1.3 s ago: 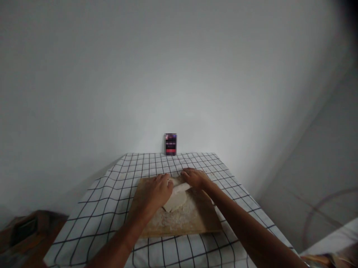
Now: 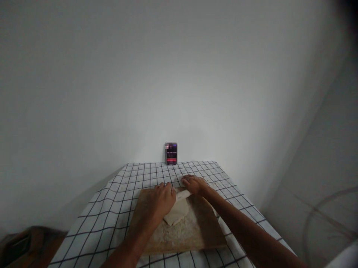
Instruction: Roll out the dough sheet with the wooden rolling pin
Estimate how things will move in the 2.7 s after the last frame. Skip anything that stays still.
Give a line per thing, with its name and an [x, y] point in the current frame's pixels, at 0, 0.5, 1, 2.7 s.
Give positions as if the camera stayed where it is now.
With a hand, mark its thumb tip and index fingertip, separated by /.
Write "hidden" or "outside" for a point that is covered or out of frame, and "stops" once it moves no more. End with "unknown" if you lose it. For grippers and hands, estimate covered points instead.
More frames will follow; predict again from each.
wooden rolling pin: [180, 196] [179, 196] [177, 194] [173, 202]
left hand: [171, 189]/[170, 190] [170, 188]/[170, 187] [167, 184]/[167, 187] [161, 192]/[163, 190]

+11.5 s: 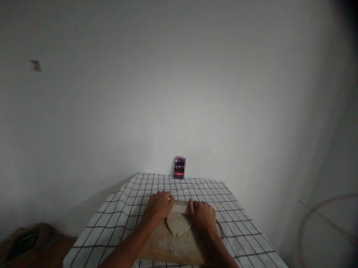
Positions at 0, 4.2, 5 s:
wooden rolling pin: [181, 208] [195, 199] [195, 209]
right hand: [192, 202]/[192, 211] [206, 196]/[213, 206] unknown

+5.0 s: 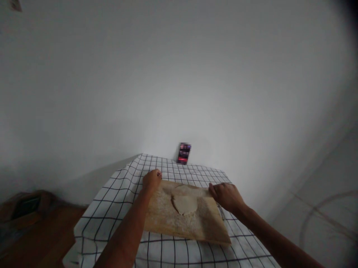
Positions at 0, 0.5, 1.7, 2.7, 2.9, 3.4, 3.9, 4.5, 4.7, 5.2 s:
wooden rolling pin: [198, 191] [198, 196] [203, 208] [223, 202] [229, 197] [221, 198] [192, 195] [183, 196] [180, 194] [183, 201]
left hand: [160, 175]/[161, 177] [160, 175]/[161, 177] [160, 174]/[161, 177] [164, 175]/[167, 176] [176, 180]/[178, 181] [191, 209]/[195, 197] [179, 176]/[182, 177] [176, 181]/[175, 179] [177, 178]/[174, 178] [177, 186]/[177, 183]

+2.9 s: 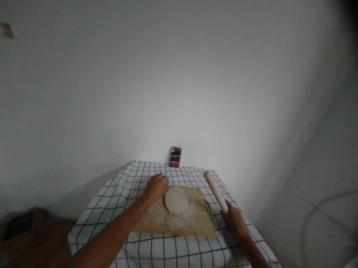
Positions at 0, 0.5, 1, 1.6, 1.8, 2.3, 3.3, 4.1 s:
wooden rolling pin: [217, 194] [209, 196] [182, 195] [175, 198] [173, 196] [175, 201] [176, 194] [176, 191]
left hand: [168, 182]/[170, 184] [182, 208]/[186, 197] [168, 178]/[172, 179] [168, 183]/[167, 182] [169, 180]/[167, 181] [169, 189]/[170, 186] [171, 179]/[168, 179] unknown
right hand: [224, 201]/[219, 212] [222, 200]/[224, 219] unknown

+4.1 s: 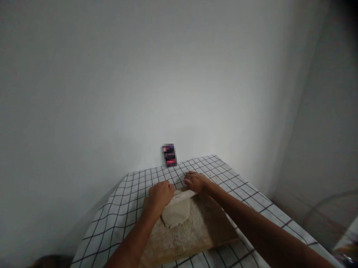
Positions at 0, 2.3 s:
right hand: [185, 180]/[185, 185] [192, 190]/[194, 195]

